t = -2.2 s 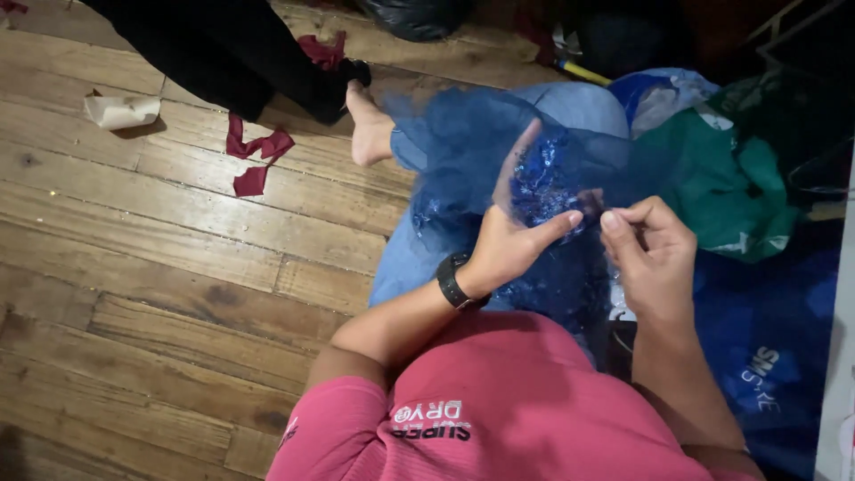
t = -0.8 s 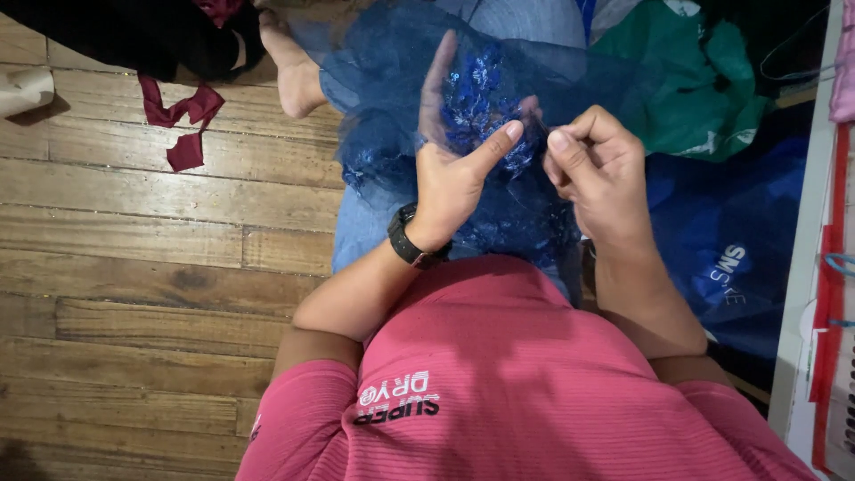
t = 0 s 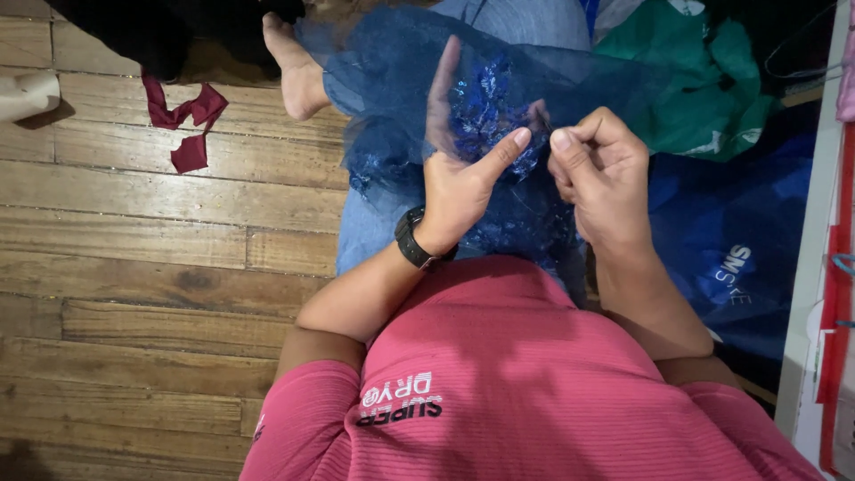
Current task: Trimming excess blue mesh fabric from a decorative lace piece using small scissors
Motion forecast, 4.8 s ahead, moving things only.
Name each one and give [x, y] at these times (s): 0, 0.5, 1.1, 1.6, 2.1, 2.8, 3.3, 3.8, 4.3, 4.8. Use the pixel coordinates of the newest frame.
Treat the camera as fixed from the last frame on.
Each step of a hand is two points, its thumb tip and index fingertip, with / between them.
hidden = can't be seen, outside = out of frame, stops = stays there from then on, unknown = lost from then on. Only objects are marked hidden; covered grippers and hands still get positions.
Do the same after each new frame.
blue mesh fabric with sequined lace: [486, 112] [491, 118] [496, 117] [499, 120] [487, 118] [484, 118] [482, 123] [487, 119] [486, 123] [491, 131]
left hand: [527, 131]/[454, 48] [531, 140]/[465, 48] [535, 143]/[469, 50] [535, 141]/[471, 57] [532, 131]/[446, 56] [525, 132]/[437, 64] [525, 133]/[437, 65] [527, 136]/[452, 54] [525, 141]/[455, 53] [528, 148]/[475, 48]
right hand: [557, 134]/[578, 153] [560, 138]/[566, 141] [562, 145]/[571, 155] [560, 141]/[569, 153] [551, 147]/[556, 146] [548, 138]/[560, 156] [548, 137]/[559, 154] [560, 131]/[577, 145] [563, 139]/[573, 149] [560, 146]/[570, 151]

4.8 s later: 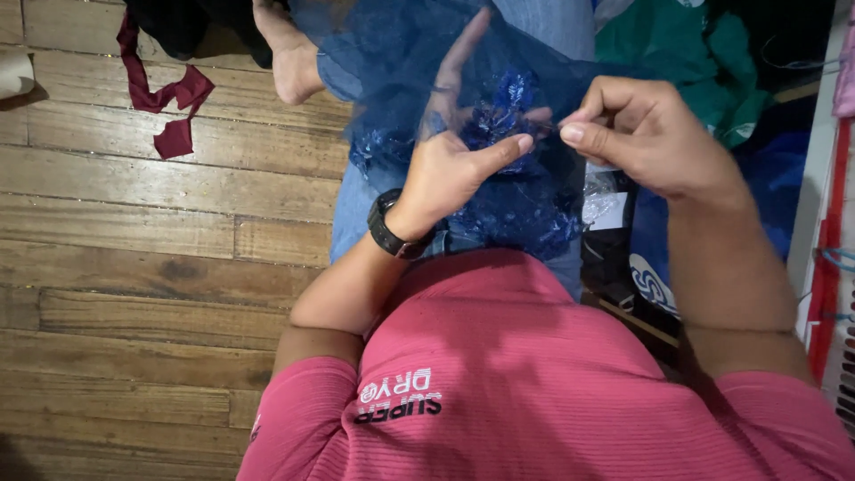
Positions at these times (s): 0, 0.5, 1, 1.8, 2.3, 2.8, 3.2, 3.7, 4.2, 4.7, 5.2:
small black scissors: [557, 127] [564, 138] [558, 138] [563, 135] [557, 130] [558, 121] [558, 119] [554, 115] [565, 115] [557, 148] [553, 180]
left hand: [534, 133]/[482, 27] [541, 150]/[506, 29] [541, 146]/[506, 27] [537, 127]/[454, 18] [541, 124]/[429, 24] [540, 121]/[438, 29] [539, 122]/[441, 36] [537, 120]/[435, 38] [540, 131]/[471, 51] [470, 164]/[472, 106] [521, 171]/[528, 166]
right hand: [565, 133]/[575, 138] [573, 141]/[585, 147] [565, 144]/[575, 149] [565, 141]/[574, 144] [565, 138]/[570, 138] [563, 136]/[568, 138] [564, 133]/[567, 138] [559, 126]/[561, 139] [570, 122]/[576, 141] [561, 154]/[567, 158] [552, 181]/[559, 178]

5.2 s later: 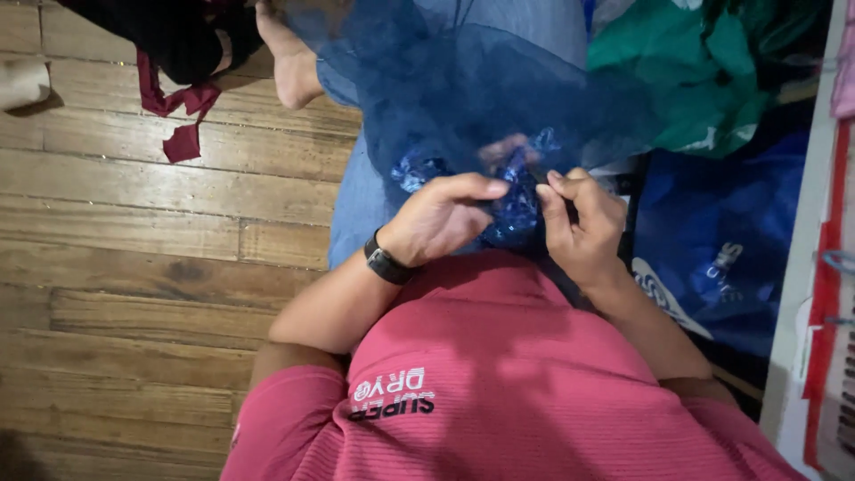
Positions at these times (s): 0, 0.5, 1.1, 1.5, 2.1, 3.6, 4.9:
blue mesh fabric with sequined lace: [481, 134] [472, 118] [478, 103] [486, 106] [482, 104] [487, 106] [509, 116]
small black scissors: [545, 183] [578, 144] [570, 122] [564, 119] [560, 115] [565, 113] [593, 145]
left hand: [511, 174]/[519, 170] [517, 129]/[551, 88] [546, 111]/outside [541, 100]/[442, 7] [541, 98]/[439, 8] [545, 98]/[443, 11] [525, 118]/[549, 115]
right hand: [543, 184]/[551, 181] [574, 152]/[585, 147] [574, 130]/[585, 130] [571, 131]/[580, 130] [567, 130]/[573, 133] [572, 123]/[571, 130] [602, 146]/[612, 169]

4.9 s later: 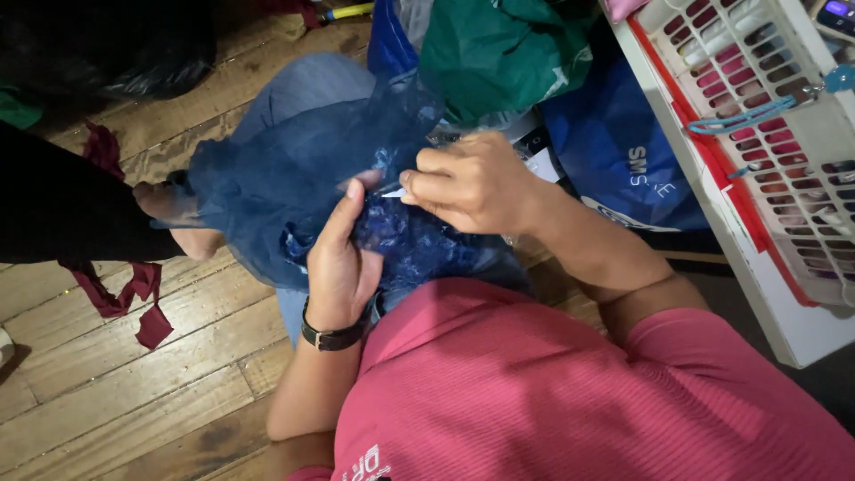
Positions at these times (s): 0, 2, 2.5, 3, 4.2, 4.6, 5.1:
small black scissors: [398, 192] hidden hidden outside hidden outside outside
left hand: [353, 189]/[376, 172] [314, 193]/[329, 178] [312, 199]/[328, 185] stops

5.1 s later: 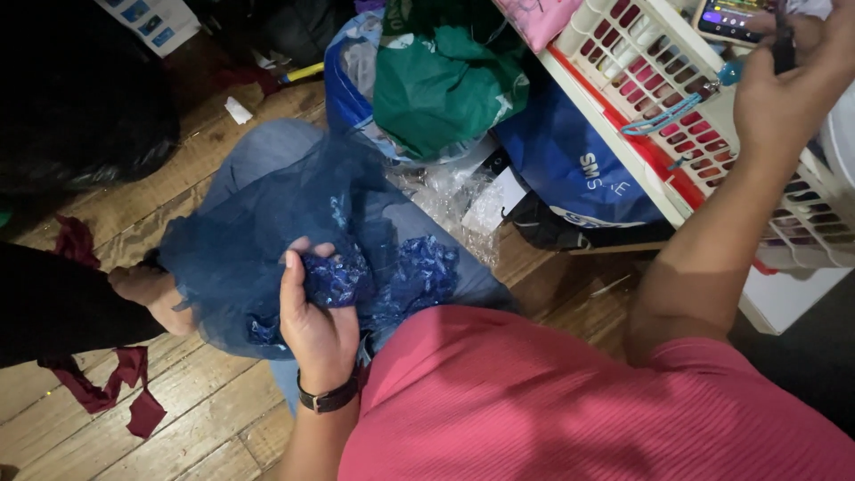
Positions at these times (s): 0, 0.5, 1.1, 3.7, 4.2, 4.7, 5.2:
small black scissors: [783, 43] [792, 41] [800, 38] [781, 1] [809, 17] stops
right hand: [773, 39]/outside [779, 38]/outside [786, 30]/[783, 9] outside [800, 6]/outside [796, 14]/outside [797, 2]/outside

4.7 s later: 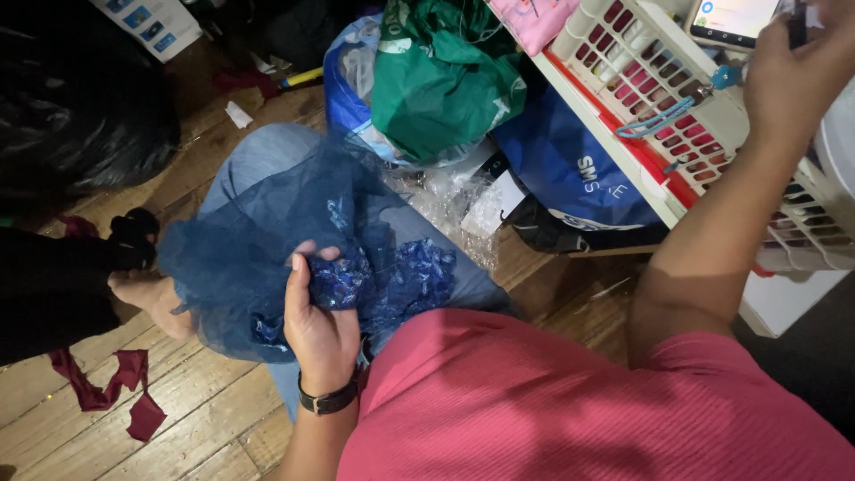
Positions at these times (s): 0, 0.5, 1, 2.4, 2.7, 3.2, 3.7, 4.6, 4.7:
small black scissors: [796, 24] [800, 20] [790, 55] [766, 26] [786, 21] [803, 31] [815, 38] [797, 44] [798, 45]
right hand: [788, 19]/outside [789, 7]/outside [780, 54]/[763, 37] [752, 21]/outside [770, 15]/outside [788, 22]/outside [797, 46]/[792, 24] [792, 32]/[800, 9] [791, 32]/[801, 11]

